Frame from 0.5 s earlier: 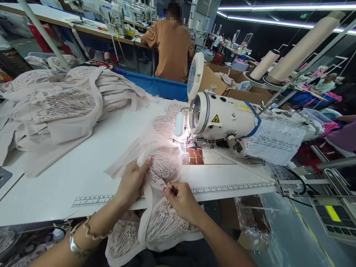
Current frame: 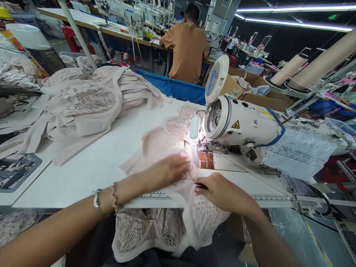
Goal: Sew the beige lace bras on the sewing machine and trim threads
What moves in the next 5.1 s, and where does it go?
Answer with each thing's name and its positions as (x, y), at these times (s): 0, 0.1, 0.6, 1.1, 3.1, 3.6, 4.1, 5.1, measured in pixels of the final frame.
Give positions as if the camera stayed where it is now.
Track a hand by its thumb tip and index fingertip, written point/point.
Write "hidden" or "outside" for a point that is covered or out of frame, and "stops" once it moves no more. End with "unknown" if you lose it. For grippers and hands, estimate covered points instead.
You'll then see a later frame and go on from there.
beige lace bra: (181, 187) (194, 191) (198, 174) (197, 179) (194, 172) (196, 171) (198, 169) (200, 161)
small black thread snips: (201, 186) (214, 182) (206, 156) (202, 161) (200, 157) (208, 175) (205, 166) (209, 162)
left hand: (178, 167)/(183, 157) (192, 187)/(201, 177) (195, 159)/(197, 156) (198, 169)/(196, 160) unknown
right hand: (197, 189)/(199, 197) (208, 186)/(213, 193) (203, 154)/(203, 159) (203, 157)/(200, 159) (204, 156)/(198, 156) (207, 168)/(205, 170) (210, 167)/(199, 153) (209, 159)/(201, 155)

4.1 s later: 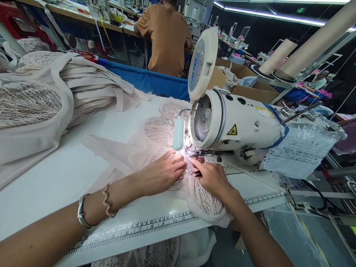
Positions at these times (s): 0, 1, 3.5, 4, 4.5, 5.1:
beige lace bra: (188, 185) (190, 175) (190, 167) stops
beige lace bra: (162, 125) (162, 125) (106, 101) (104, 103) (75, 230) outside
small black thread snips: (197, 174) (201, 168) (152, 197) (153, 139) (171, 190) outside
left hand: (184, 174)/(188, 173) (187, 180)/(185, 166) (39, 57)/(71, 57) (51, 70)/(84, 65) outside/(48, 217) outside/(166, 266)
right hand: (202, 173)/(189, 158) (200, 165)/(191, 160) (154, 181)/(148, 209) (156, 124)/(155, 134) (167, 189)/(157, 197) outside

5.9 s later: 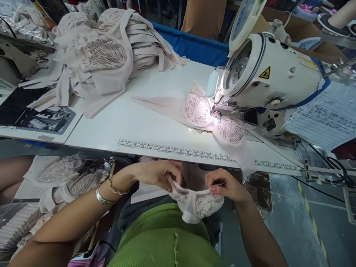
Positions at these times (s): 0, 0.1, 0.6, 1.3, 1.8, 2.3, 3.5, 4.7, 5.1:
beige lace bra: (194, 197) (194, 196) (188, 199) (204, 192) (199, 188) (196, 192) (194, 178) (205, 184) (206, 185)
small black thread snips: (219, 182) (220, 182) (221, 170) (231, 197) (218, 195) (228, 200) (232, 183) stops
left hand: (176, 195)/(176, 191) (174, 199)/(169, 186) (179, 162)/(169, 166) (196, 176)/(198, 170) (195, 176)/(194, 179) (184, 172)/(183, 173) (174, 164)/(172, 166) (203, 181)/(199, 190) (207, 183)/(195, 186)
right hand: (209, 188)/(213, 197) (210, 186)/(215, 195) (216, 173)/(218, 181) (218, 198)/(219, 206) (207, 184)/(201, 184) (216, 204)/(215, 210) (222, 175)/(226, 182) (214, 182)/(216, 186) (215, 180)/(221, 182)

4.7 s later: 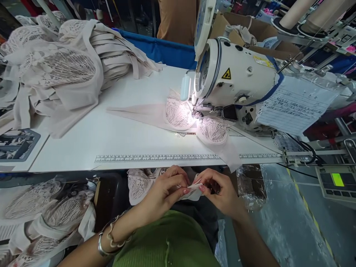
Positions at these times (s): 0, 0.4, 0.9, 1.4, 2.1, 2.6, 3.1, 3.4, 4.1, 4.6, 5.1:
beige lace bra: (189, 189) (190, 190) (188, 190) (188, 193) (201, 212) (203, 213) (163, 190) (169, 186) (166, 175) stops
small black thread snips: (212, 187) (214, 185) (221, 177) (192, 181) (240, 222) (257, 214) (197, 179) (195, 179) (201, 151) (205, 129) (203, 131)
left hand: (187, 186)/(184, 196) (191, 187)/(180, 193) (194, 183)/(194, 188) (193, 184)/(193, 189) (178, 171)/(189, 159) (173, 202)/(184, 189) (146, 183)/(137, 192) (154, 178)/(157, 180) (184, 129)/(187, 131) (182, 128)/(190, 124) (180, 118)/(187, 121)
right hand: (199, 185)/(202, 188) (199, 182)/(206, 183) (210, 173)/(204, 182) (190, 181)/(192, 180) (220, 229)/(230, 229) (248, 230)/(237, 228) (188, 178)/(193, 186) (197, 178)/(195, 178) (207, 117)/(207, 115) (210, 125)/(195, 121) (207, 128)/(195, 122)

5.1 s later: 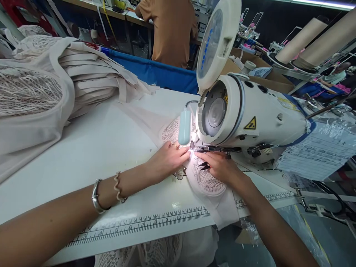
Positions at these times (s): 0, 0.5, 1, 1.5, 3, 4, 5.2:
beige lace bra: (190, 159) (195, 163) (191, 163) (184, 165) (173, 154) (171, 149) (170, 145)
small black thread snips: (204, 166) (209, 157) (205, 167) (203, 167) (206, 170) (206, 174) (207, 174)
left hand: (177, 153)/(185, 156) (192, 174)/(191, 161) (181, 167)/(192, 158) (179, 152)/(188, 155) (185, 170)/(197, 173) (186, 159)/(185, 161) (186, 164)/(194, 167)
right hand: (209, 162)/(194, 154) (204, 159)/(204, 160) (212, 165)/(195, 156) (213, 164)/(194, 154) (208, 161)/(193, 158) (207, 161)/(194, 162) (202, 163)/(194, 165)

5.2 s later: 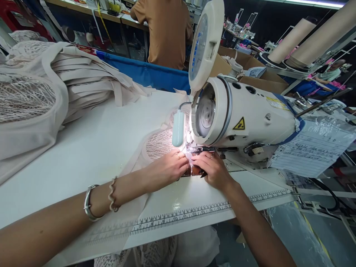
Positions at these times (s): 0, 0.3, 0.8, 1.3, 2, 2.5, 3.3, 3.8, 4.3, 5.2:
beige lace bra: (166, 147) (165, 145) (162, 135) (156, 129) (163, 124) stops
beige lace bra: (26, 102) (26, 102) (26, 102) (26, 102) outside hidden (147, 226) (160, 244) (159, 225) (143, 241)
small black thread snips: (203, 174) (205, 175) (203, 171) (202, 171) (204, 203) (205, 215) (193, 212) (186, 211) (167, 206) (154, 231)
left hand: (182, 165)/(190, 168) (178, 163)/(189, 163) (177, 152)/(184, 157) (171, 144)/(173, 138) outside/(12, 101) unknown
right hand: (199, 163)/(190, 165) (201, 163)/(192, 168) (207, 162)/(192, 161) (210, 163)/(194, 164) (210, 198)/(191, 197) (208, 205)/(189, 208) (173, 224)/(171, 236) (173, 206)/(180, 219) (165, 199)/(163, 205) (148, 229)/(161, 243)

